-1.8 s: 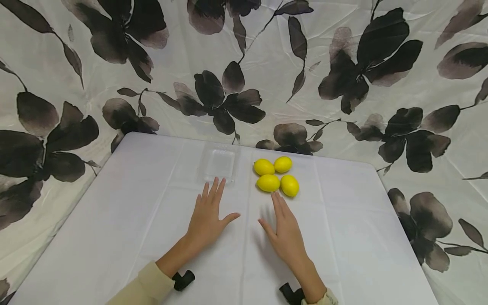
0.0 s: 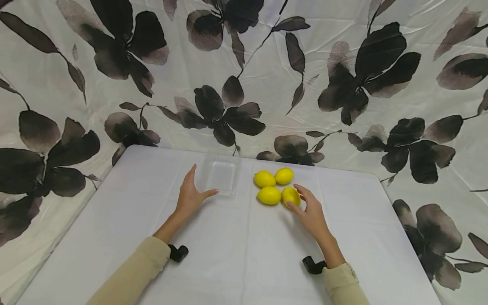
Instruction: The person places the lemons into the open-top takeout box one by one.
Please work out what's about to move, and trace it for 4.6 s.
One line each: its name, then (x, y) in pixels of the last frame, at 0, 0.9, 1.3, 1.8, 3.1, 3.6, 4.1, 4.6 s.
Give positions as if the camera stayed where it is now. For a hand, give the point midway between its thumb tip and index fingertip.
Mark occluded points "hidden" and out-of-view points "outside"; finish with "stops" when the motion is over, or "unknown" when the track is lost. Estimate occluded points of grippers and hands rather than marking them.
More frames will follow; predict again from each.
yellow lemon: (291, 197) (291, 198) (291, 195) (280, 185) (224, 182) (225, 186) stops
left hand: (200, 177) (202, 181) (201, 181) (200, 182) (205, 186) stops
right hand: (282, 193) (283, 194) (284, 191) (273, 182) (216, 180) (220, 179) (239, 177) (263, 181)

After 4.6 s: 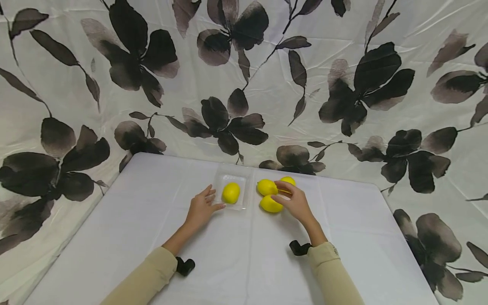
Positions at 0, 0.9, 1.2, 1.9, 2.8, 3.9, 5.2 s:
yellow lemon: (271, 204) (272, 203) (271, 202) (253, 183) (234, 179) stops
right hand: (266, 188) (266, 197) (265, 196) (248, 179) (232, 172) (252, 181) (258, 178)

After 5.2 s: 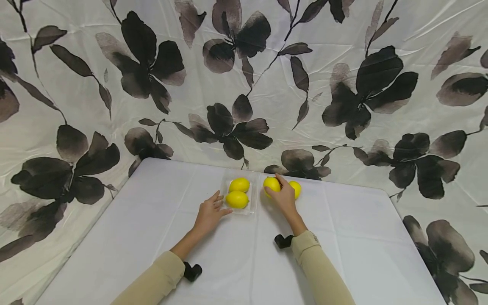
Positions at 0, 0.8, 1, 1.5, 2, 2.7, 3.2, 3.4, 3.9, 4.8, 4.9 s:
yellow lemon: (272, 186) (253, 183) (250, 186) stops
yellow lemon: (295, 190) (295, 190) (295, 190) (295, 190) (295, 190) (295, 190) (295, 190) (292, 190) (291, 190) (270, 176) (267, 179)
right hand: (263, 180) (246, 177) (242, 180) (239, 183) (241, 181) (267, 178) (284, 176) (284, 179) (282, 182) (261, 172) (259, 175)

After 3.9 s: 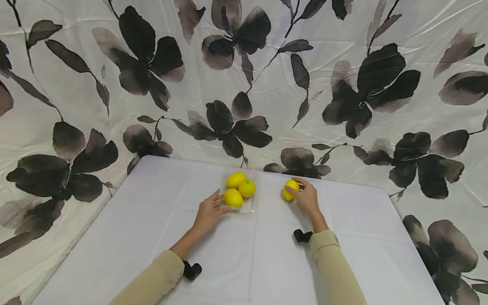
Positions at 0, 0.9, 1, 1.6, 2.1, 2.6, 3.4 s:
yellow lemon: (291, 190) (269, 175) (266, 177) (250, 195) (248, 197) stops
right hand: (281, 181) (261, 171) (258, 173) (241, 190) (241, 188) (240, 191) (241, 193)

